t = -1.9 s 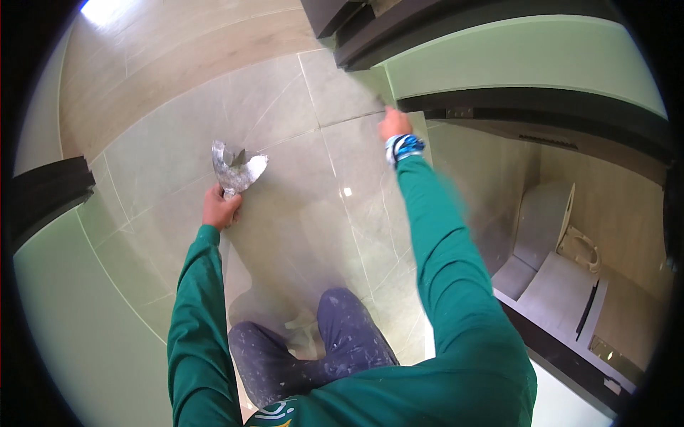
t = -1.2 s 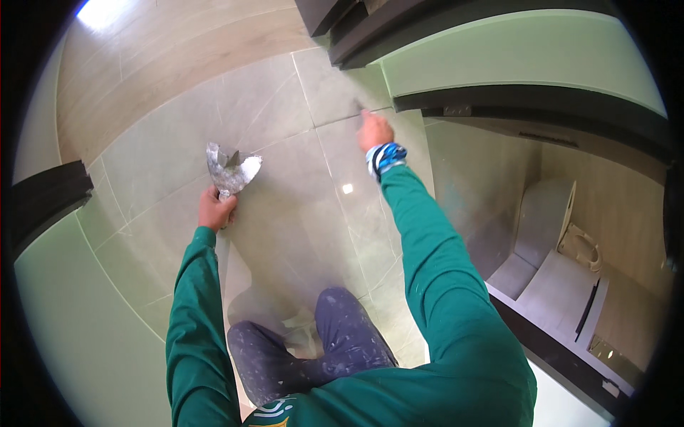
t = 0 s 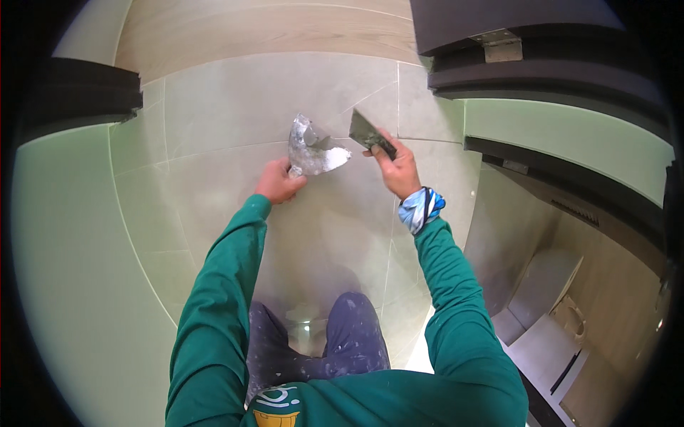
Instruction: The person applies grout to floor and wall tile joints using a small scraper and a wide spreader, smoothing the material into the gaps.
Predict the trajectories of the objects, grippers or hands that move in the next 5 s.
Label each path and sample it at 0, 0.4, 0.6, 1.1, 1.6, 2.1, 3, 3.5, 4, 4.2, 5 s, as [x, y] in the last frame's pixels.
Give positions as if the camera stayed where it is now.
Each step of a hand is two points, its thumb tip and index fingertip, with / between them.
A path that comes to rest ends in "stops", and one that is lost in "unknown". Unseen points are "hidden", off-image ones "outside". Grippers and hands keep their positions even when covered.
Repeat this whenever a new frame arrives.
wide metal putty knife: [312, 153] [314, 156] [319, 155] [336, 165] [270, 139] [262, 149] stops
small rectangular scraper: [370, 135] [339, 153] [387, 165] [398, 186] [414, 88] [394, 79] [400, 105] [401, 130] [393, 151] [411, 121] [396, 89]
left hand: [302, 179]/[302, 172] [304, 181]/[304, 174] [307, 182]/[306, 175] [313, 190]/[312, 176] [263, 164]/[255, 156] [261, 173]/[254, 166] [260, 176]/[257, 169] [261, 175]/[257, 166] [259, 177]/[255, 168] stops
right hand: [374, 150]/[370, 129] [370, 178]/[345, 156] [405, 186]/[382, 163] [413, 201]/[391, 186] [411, 95]/[413, 94] [399, 85]/[400, 85] [394, 118]/[396, 114] [395, 140]/[399, 132] [390, 167]/[396, 152] [416, 130]/[409, 115] [417, 91]/[398, 85]

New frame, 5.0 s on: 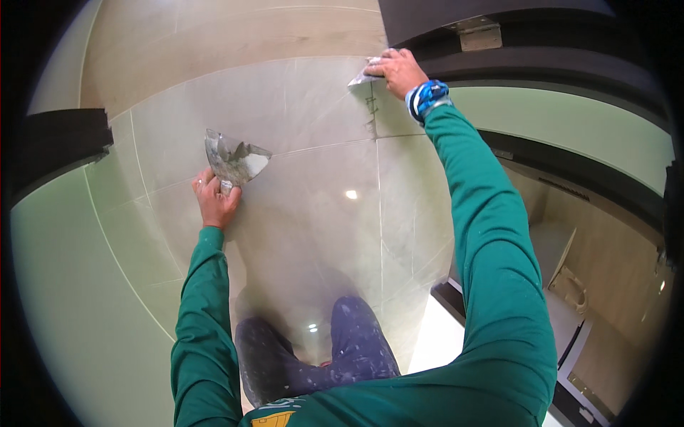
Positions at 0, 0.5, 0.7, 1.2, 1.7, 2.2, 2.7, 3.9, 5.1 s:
wide metal putty knife: [234, 161] [232, 162] [233, 159] [229, 158] [229, 157] [231, 152] [234, 152] [340, 368] outside
small rectangular scraper: [367, 74] [368, 87] [390, 115] [396, 131] [375, 152] [364, 151] [353, 137] [377, 356] [383, 395]
left hand: [234, 187]/[228, 180] [233, 188]/[228, 181] [234, 186]/[229, 178] [230, 186]/[226, 176] [231, 183]/[227, 174] [233, 181]/[227, 172] [238, 178]/[232, 170] [316, 380]/[324, 376] outside
right hand: [390, 74]/[369, 69] [389, 95]/[367, 91] [407, 117]/[385, 114] [408, 131]/[389, 125] [395, 159]/[381, 143] [380, 162]/[367, 144] [354, 151]/[355, 147] [405, 350]/[391, 346] [394, 391]/[379, 399]

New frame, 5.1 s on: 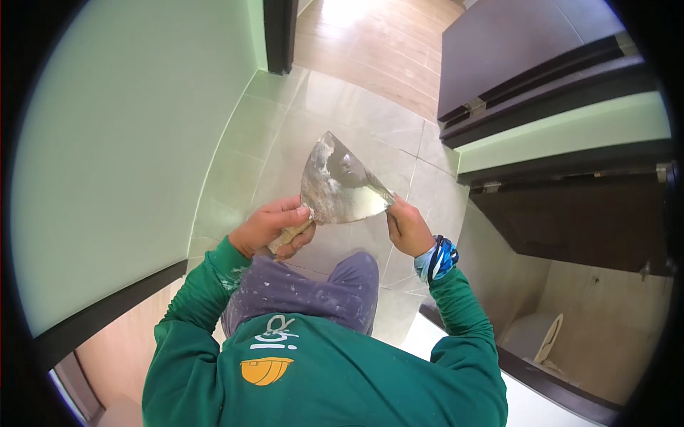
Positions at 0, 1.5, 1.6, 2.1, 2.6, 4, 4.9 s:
wide metal putty knife: [336, 189] [247, 181] [250, 179] [250, 178] stops
small rectangular scraper: [385, 195] [398, 160] [399, 154] [367, 147] [341, 139] [401, 149] [363, 135]
left hand: [305, 206]/[317, 219] [252, 195]/[249, 186] [254, 194]/[251, 185] stops
right hand: [389, 212]/[384, 183] [409, 168]/[403, 157] [406, 165]/[400, 152] [380, 155]/[376, 142] [346, 144]/[346, 136] [398, 155]/[403, 155] [365, 145]/[365, 135]

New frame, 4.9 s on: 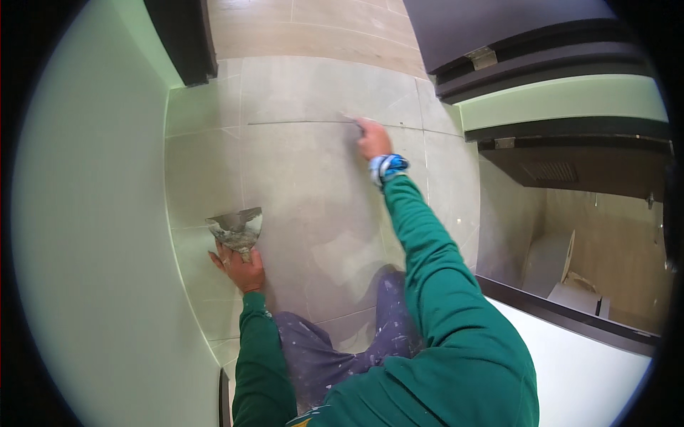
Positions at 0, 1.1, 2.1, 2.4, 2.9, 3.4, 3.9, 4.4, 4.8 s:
wide metal putty knife: [237, 230] [233, 230] [236, 226] [230, 235] [228, 234] [331, 236] [364, 209] [281, 300] [269, 290]
small rectangular scraper: [352, 120] [350, 122] [314, 121] [303, 121] [286, 152] [363, 212] [434, 203] [403, 132] [398, 131]
left hand: [252, 250]/[239, 237] [250, 250]/[237, 238] [252, 249]/[240, 237] [247, 253]/[235, 241] [244, 255]/[235, 244] [323, 276]/[320, 274] [345, 245]/[337, 234] [291, 317]/[282, 311] [283, 311]/[276, 310]
right hand: [359, 133]/[353, 118] [354, 131]/[353, 124] [254, 133]/[256, 133] [300, 134]/[304, 133] [289, 166]/[279, 150] [399, 223]/[367, 213] [451, 214]/[427, 215] [416, 141]/[407, 128] [407, 143]/[401, 132]

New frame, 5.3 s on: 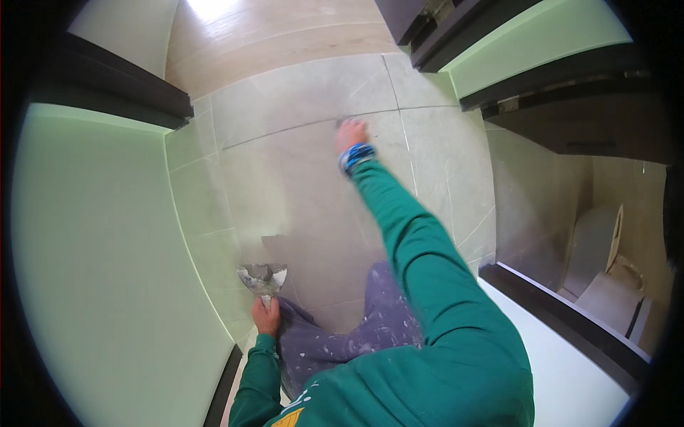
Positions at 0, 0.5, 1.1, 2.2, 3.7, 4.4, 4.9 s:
wide metal putty knife: [263, 281] [246, 256] [234, 269] [250, 238] [247, 226] [240, 199] [246, 231]
small rectangular scraper: [341, 124] [265, 239] [234, 252] [238, 97] [245, 144] [237, 170] [243, 91]
left hand: [273, 297]/[270, 298] [258, 287]/[259, 288] [235, 302]/[233, 288] [260, 248]/[248, 238] [259, 239]/[243, 228] [250, 228]/[250, 224] [257, 247]/[244, 241]
right hand: [343, 126]/[348, 124] [289, 235]/[259, 236] [265, 240]/[238, 267] [249, 86]/[236, 99] [256, 138]/[244, 143] [270, 152]/[234, 172] [250, 93]/[242, 93]

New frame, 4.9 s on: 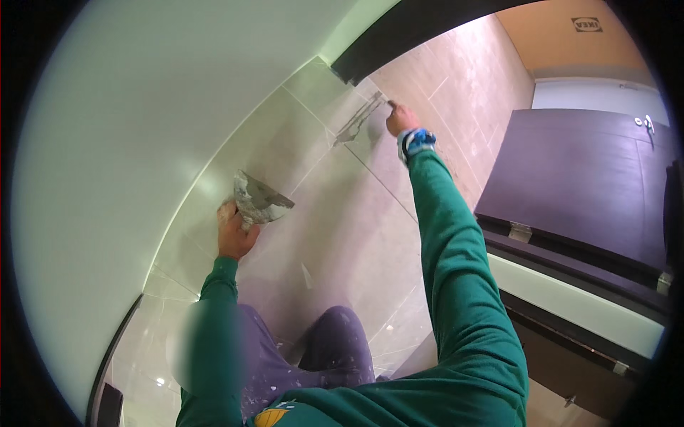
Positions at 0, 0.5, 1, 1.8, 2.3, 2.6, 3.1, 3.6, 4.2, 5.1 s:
wide metal putty knife: [258, 202] [251, 210] [249, 209] [253, 203] [255, 198] [252, 198] [252, 199] [268, 236] [251, 233] [244, 221]
small rectangular scraper: [389, 104] [363, 124] [385, 115] [359, 119] [364, 113] [343, 138] [350, 220] [361, 197] [366, 137] [326, 183]
left hand: [253, 227]/[247, 208] [250, 233]/[243, 215] [249, 232]/[243, 215] [252, 227]/[245, 210] [251, 225]/[244, 209] [253, 223]/[247, 208] [260, 229]/[256, 220] [267, 265]/[264, 253] [255, 253]/[248, 230] [251, 246]/[243, 227]
right hand: [391, 115]/[384, 101] [377, 125]/[362, 117] [398, 118]/[378, 111] [373, 128]/[355, 119] [380, 125]/[361, 111] [360, 137]/[345, 131] [361, 235]/[352, 209] [378, 209]/[351, 191] [378, 143]/[360, 135] [329, 199]/[324, 185]

